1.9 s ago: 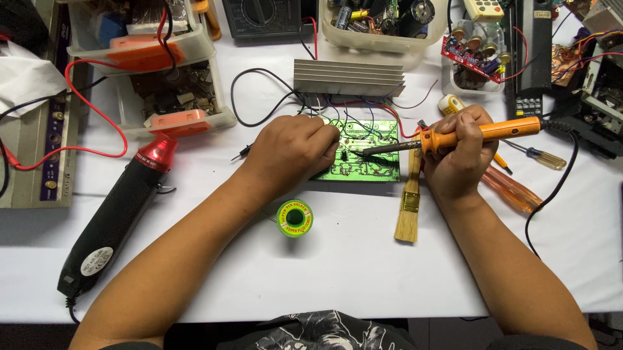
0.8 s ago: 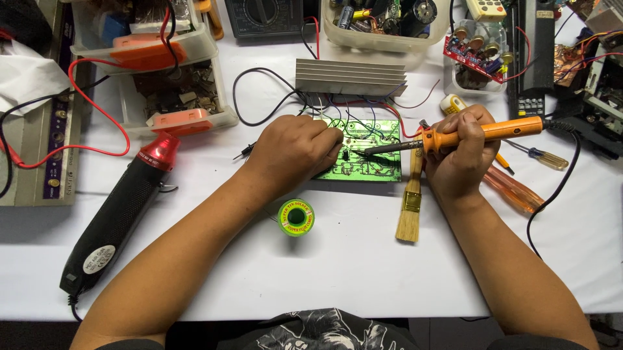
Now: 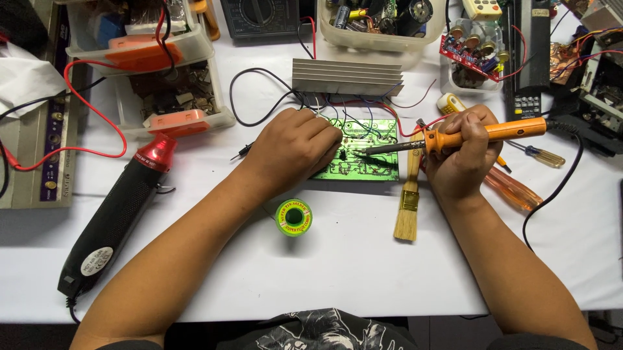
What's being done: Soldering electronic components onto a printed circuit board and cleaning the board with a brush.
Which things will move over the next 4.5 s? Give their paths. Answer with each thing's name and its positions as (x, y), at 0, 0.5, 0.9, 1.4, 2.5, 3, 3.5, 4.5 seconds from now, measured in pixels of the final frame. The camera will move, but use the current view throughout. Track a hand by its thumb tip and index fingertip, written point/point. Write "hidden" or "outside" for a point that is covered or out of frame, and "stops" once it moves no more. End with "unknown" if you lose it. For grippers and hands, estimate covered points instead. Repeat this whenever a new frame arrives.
orange-handled soldering iron: (451, 139) (448, 140) (447, 140) (446, 140) (443, 133) (441, 134) (482, 128) (464, 132)
thin silver solder wire: hidden hidden hidden hidden (317, 107) (312, 142) (340, 138) (359, 142)
left hand: (336, 137)/(332, 136) (336, 139)/(333, 138) (334, 140)/(331, 138) (335, 138)/(330, 138) (310, 109)/(314, 101) (310, 142)/(305, 143) (334, 142)/(326, 143) (347, 136)/(351, 141)
right hand: (470, 113)/(456, 131) (467, 113)/(452, 131) (466, 115)/(451, 132) (465, 115)/(451, 132) (468, 110)/(453, 125) (463, 112)/(449, 129) (510, 107)/(490, 121) (455, 142)/(461, 133)

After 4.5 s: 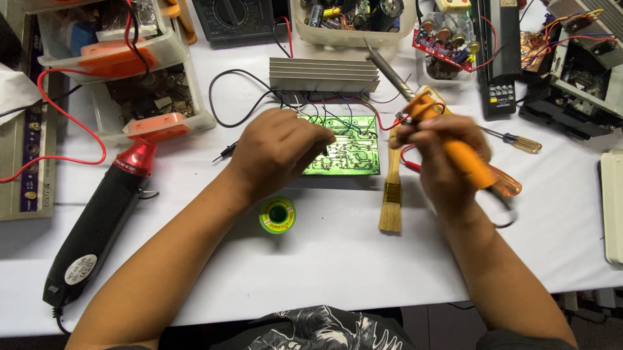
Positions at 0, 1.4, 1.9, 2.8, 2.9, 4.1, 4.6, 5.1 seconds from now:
orange-handled soldering iron: (436, 122) (481, 126) (463, 139) (446, 140) (445, 140) (438, 140) stops
thin silver solder wire: (336, 137) (326, 127) (332, 132) (334, 138) (334, 138) (334, 140) stops
left hand: (325, 132)/(328, 136) (316, 129)/(317, 128) (321, 133)/(328, 128) (326, 139)/(328, 139) (326, 139)/(328, 139) (326, 139)/(326, 141) (328, 140)/(325, 143) (332, 140)/(331, 142)
right hand: (428, 132)/(434, 123) (520, 125)/(488, 122) (521, 118)/(471, 133) (492, 111)/(455, 133) (488, 112)/(451, 133) (478, 111)/(445, 134) stops

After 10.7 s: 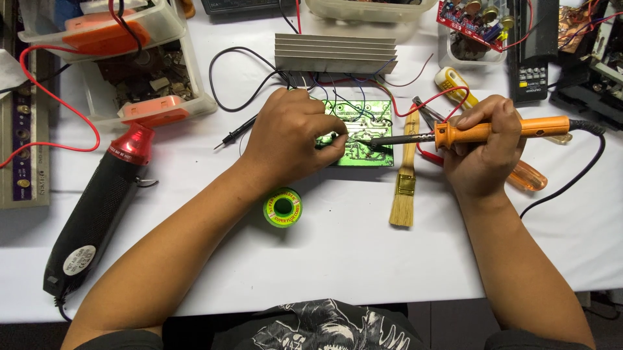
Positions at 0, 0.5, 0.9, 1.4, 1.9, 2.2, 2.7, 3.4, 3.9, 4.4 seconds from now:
right hand: (507, 103)/(471, 127) (520, 101)/(480, 129) (516, 103)/(476, 130) (513, 108)/(474, 133) (510, 109)/(473, 133) stops

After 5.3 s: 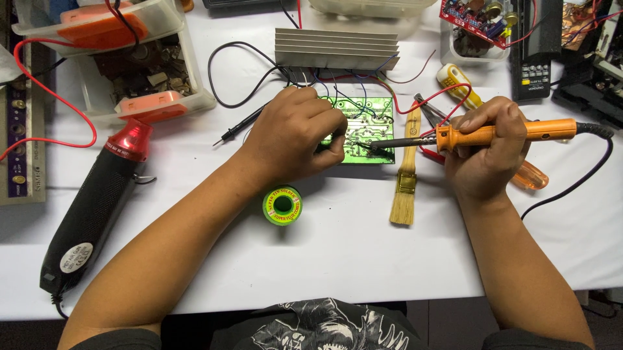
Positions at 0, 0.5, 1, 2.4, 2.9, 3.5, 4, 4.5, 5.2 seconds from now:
thin silver solder wire: (348, 136) (347, 137) (347, 137) (348, 138) (348, 138) (348, 138) (348, 138) (349, 134) (346, 123)
left hand: (334, 133)/(332, 132) (333, 129)/(327, 134) (335, 130)/(329, 133) (334, 129)/(330, 134) (335, 129)/(328, 134) (333, 131)/(328, 134) (337, 129)/(331, 134) (338, 133)/(331, 132) (340, 122)/(330, 122)

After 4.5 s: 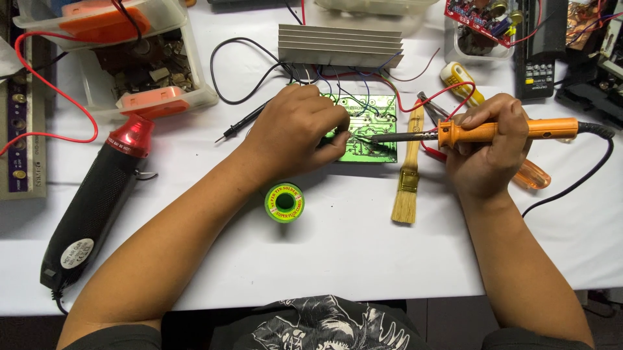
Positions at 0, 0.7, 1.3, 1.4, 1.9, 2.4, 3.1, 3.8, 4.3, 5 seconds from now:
orange-handled soldering iron: (464, 132) (468, 133) (468, 134) (468, 133) (476, 122) (425, 131) (428, 133) (420, 134) stops
thin silver solder wire: (351, 131) (349, 120) (290, 99) (299, 116) (296, 129) (290, 128) (289, 131) (286, 138) (297, 139) (298, 139)
left hand: (340, 130)/(333, 129) (343, 119)/(333, 119) (284, 105)/(282, 112) (290, 122)/(288, 125) (288, 130)/(288, 127) (281, 129)/(282, 127) (284, 132)/(281, 130) (284, 138)/(281, 137) (291, 136)/(287, 139) (292, 135)/(288, 135)
right hand: (515, 101)/(477, 129) (522, 104)/(481, 132) (518, 104)/(478, 128) (518, 104)/(477, 127) (533, 85)/(480, 115) (468, 93)/(429, 123) (473, 103)/(435, 129) (462, 105)/(426, 128) (460, 107)/(420, 128) (460, 106)/(420, 129)

